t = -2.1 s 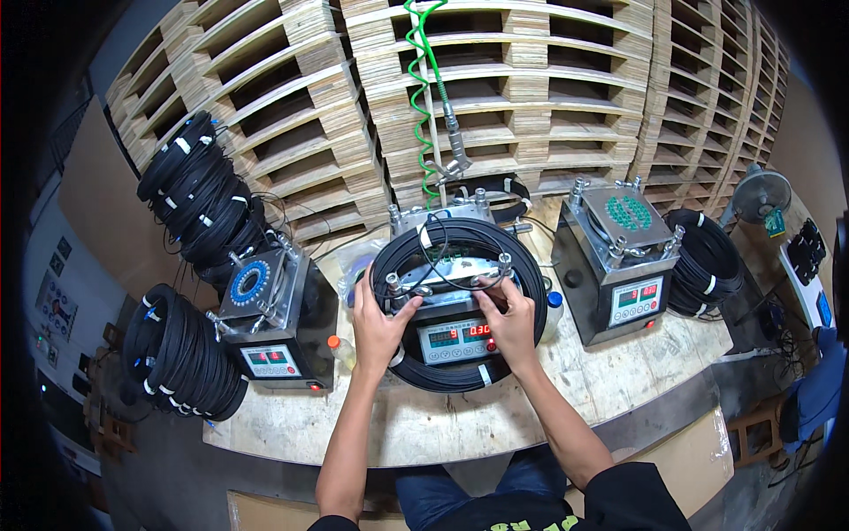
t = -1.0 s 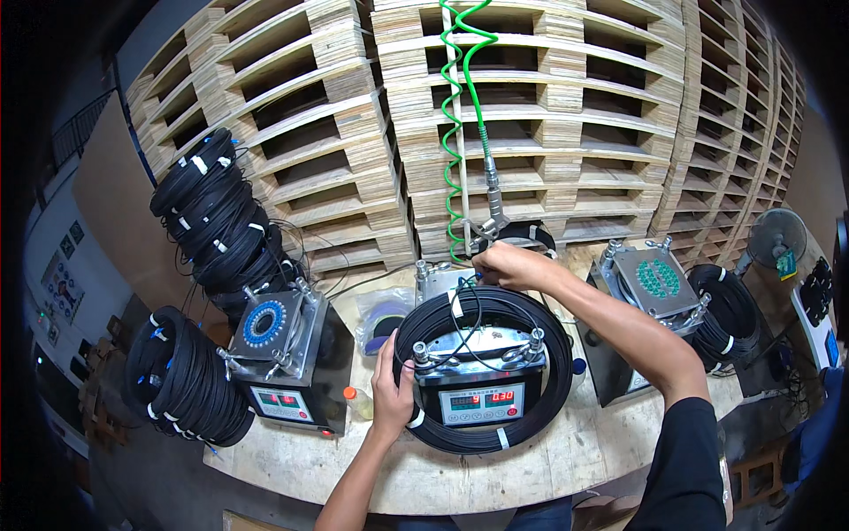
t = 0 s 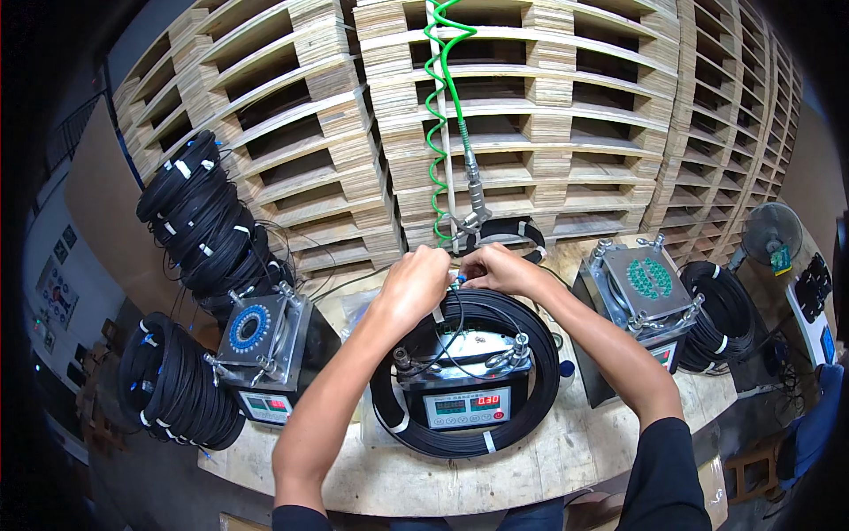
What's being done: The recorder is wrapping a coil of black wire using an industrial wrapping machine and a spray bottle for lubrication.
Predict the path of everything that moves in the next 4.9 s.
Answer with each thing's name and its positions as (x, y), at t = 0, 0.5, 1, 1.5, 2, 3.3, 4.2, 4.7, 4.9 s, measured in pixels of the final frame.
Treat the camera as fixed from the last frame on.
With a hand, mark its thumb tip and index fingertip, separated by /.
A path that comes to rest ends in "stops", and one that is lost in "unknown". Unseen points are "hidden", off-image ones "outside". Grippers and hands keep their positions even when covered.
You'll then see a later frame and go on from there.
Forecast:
left hand: (458, 279)/(439, 277) (461, 273)/(451, 285) (462, 266)/(459, 277) (456, 267)/(453, 281) (447, 260)/(435, 262) (453, 290)/(453, 280) (450, 290)/(448, 281) stops
right hand: (467, 290)/(468, 278) (463, 290)/(469, 278) (468, 285)/(470, 274) (468, 278)/(470, 270) (458, 272)/(448, 265) (456, 275)/(460, 285) stops

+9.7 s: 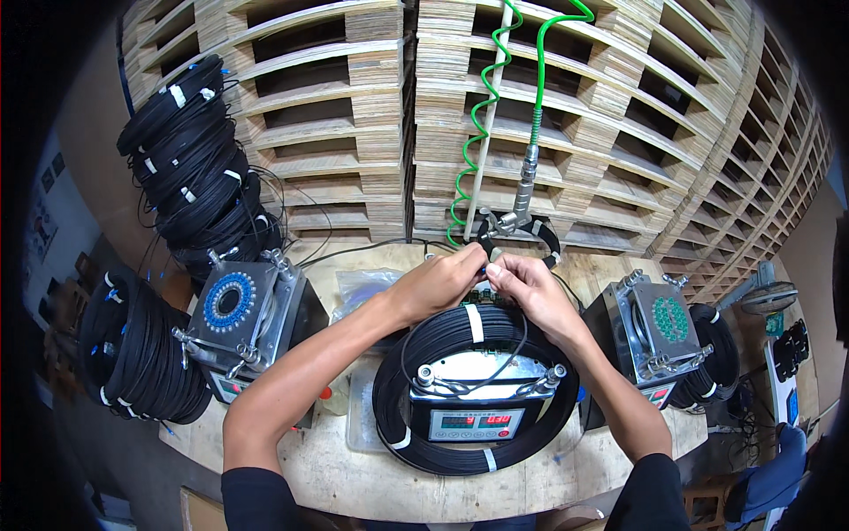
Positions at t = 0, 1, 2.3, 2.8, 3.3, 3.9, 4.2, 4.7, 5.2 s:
coil of black cable: (475, 389) (490, 412) (486, 404) (477, 381) (473, 376) (474, 375) (477, 363) (485, 442) (458, 522)
left hand: (480, 285)/(477, 273) (498, 374)/(496, 334) (408, 474)/(437, 468) (410, 462)/(421, 441) (409, 383)/(407, 303) (403, 390)/(394, 349) (403, 384)/(395, 347) (386, 486)/(372, 434) outside
right hand: (486, 270)/(494, 291) (513, 397)/(503, 405) (580, 433)/(572, 417) (568, 344)/(565, 324) (549, 374)/(562, 319) (555, 371)/(555, 343) (561, 363)/(565, 327) (582, 472)/(598, 440) (538, 530)/(522, 529)

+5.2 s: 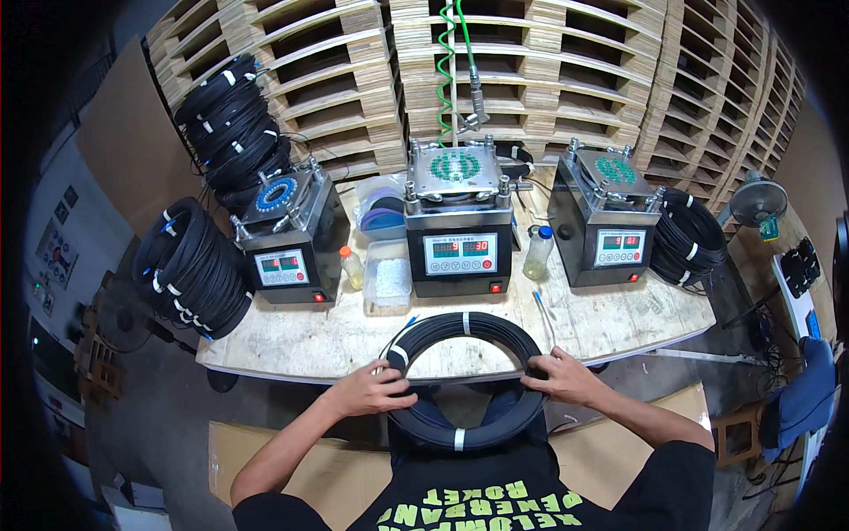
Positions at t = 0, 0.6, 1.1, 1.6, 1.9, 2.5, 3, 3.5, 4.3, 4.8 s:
coil of black cable: (463, 380) (464, 369) (464, 360) stops
metal fixture plate with green sockets: (455, 167) (455, 167) (458, 163) (455, 153) (440, 128) (422, 129) (411, 137) stops
metal spray gun on green hose: (476, 112) (476, 112) (476, 112) (476, 112) (476, 112) (476, 112) (476, 112) (476, 112) (491, 167) (513, 174)
left hand: (394, 399)/(410, 396) (391, 404)/(423, 382) (415, 169)/(413, 167) (421, 179)/(415, 176) (422, 176)/(418, 149) (413, 175)/(409, 176) (410, 176)/(405, 187) (407, 178)/(403, 191) (391, 163)/(387, 164) (390, 163)/(387, 164)
right hand: (543, 387)/(524, 380) (553, 371)/(519, 360) (499, 160)/(500, 168) (482, 148)/(484, 157) (475, 114)/(473, 124) (429, 112)/(427, 128) (478, 104)/(487, 102) (466, 116)/(474, 115) (473, 175)/(468, 166) (495, 182)/(490, 169)

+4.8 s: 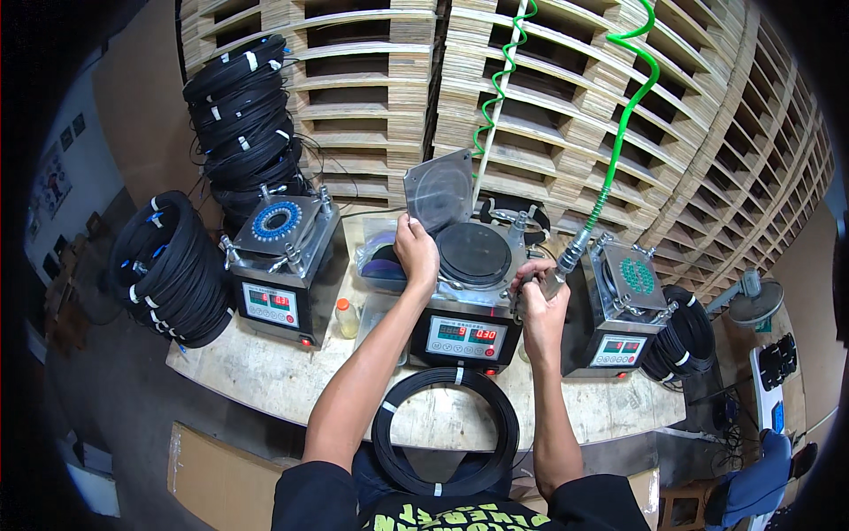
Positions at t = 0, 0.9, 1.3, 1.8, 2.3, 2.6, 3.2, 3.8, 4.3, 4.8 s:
metal spray gun on green hose: (547, 284) (508, 267) (517, 216) (551, 229) (592, 275) (602, 286) (597, 281) (567, 277) (599, 274) (618, 287)
black round polishing pad: (472, 251) (472, 251) (472, 251) (472, 251) (482, 253) (476, 246) (462, 222) (456, 221) (466, 229) (471, 249)
left hand: (410, 219)/(406, 215) (417, 238)/(407, 215) (421, 239)/(411, 215) (420, 228)/(406, 202) (480, 270)/(483, 244) (482, 277)/(503, 269) (450, 236)/(451, 216) (443, 242)/(443, 225) (453, 244)/(461, 228) (456, 273)/(466, 254)
right hand: (526, 286)/(524, 271) (489, 266)/(488, 250) (499, 209)/(503, 203) (530, 225)/(529, 216) (560, 270)/(559, 261) (560, 284)/(559, 276) (539, 276)/(535, 267) (514, 271)/(516, 261) (550, 266)/(551, 258) (559, 274)/(559, 265)

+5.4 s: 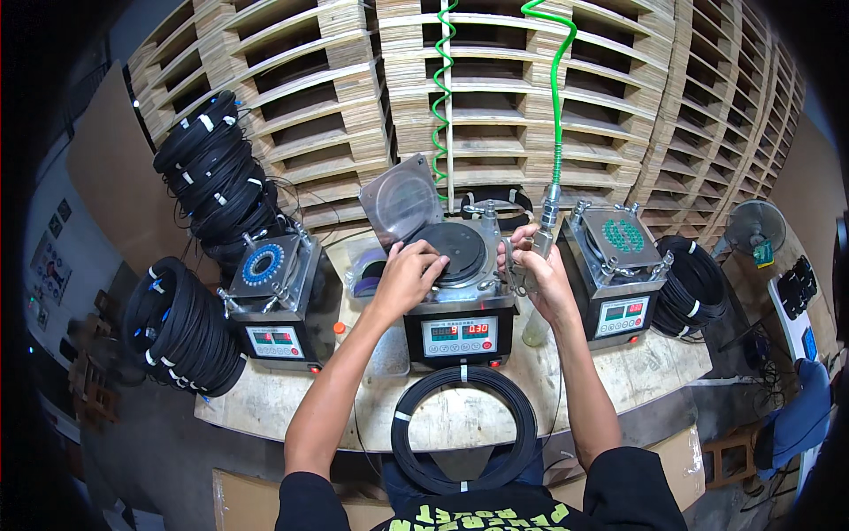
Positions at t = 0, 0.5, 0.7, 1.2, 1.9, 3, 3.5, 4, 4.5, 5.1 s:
metal spray gun on green hose: (536, 248) (506, 162) (494, 148) (472, 169) stops
clear bottle with blue cap: (536, 328) (536, 328) (536, 328) (536, 328) (541, 311) (439, 225) (457, 243) (470, 229) (541, 319) (539, 322)
left hand: (443, 264)/(440, 267) (401, 254)/(384, 232) (400, 258)/(385, 238) stops
right hand: (518, 254)/(515, 238) (489, 163)/(486, 163) (477, 154)/(485, 157) (506, 195)/(509, 172) (530, 313)/(548, 288) (454, 235)/(444, 215) (475, 255)/(463, 233) (480, 242)/(476, 214) (531, 321)/(549, 296) (536, 275)/(542, 263)

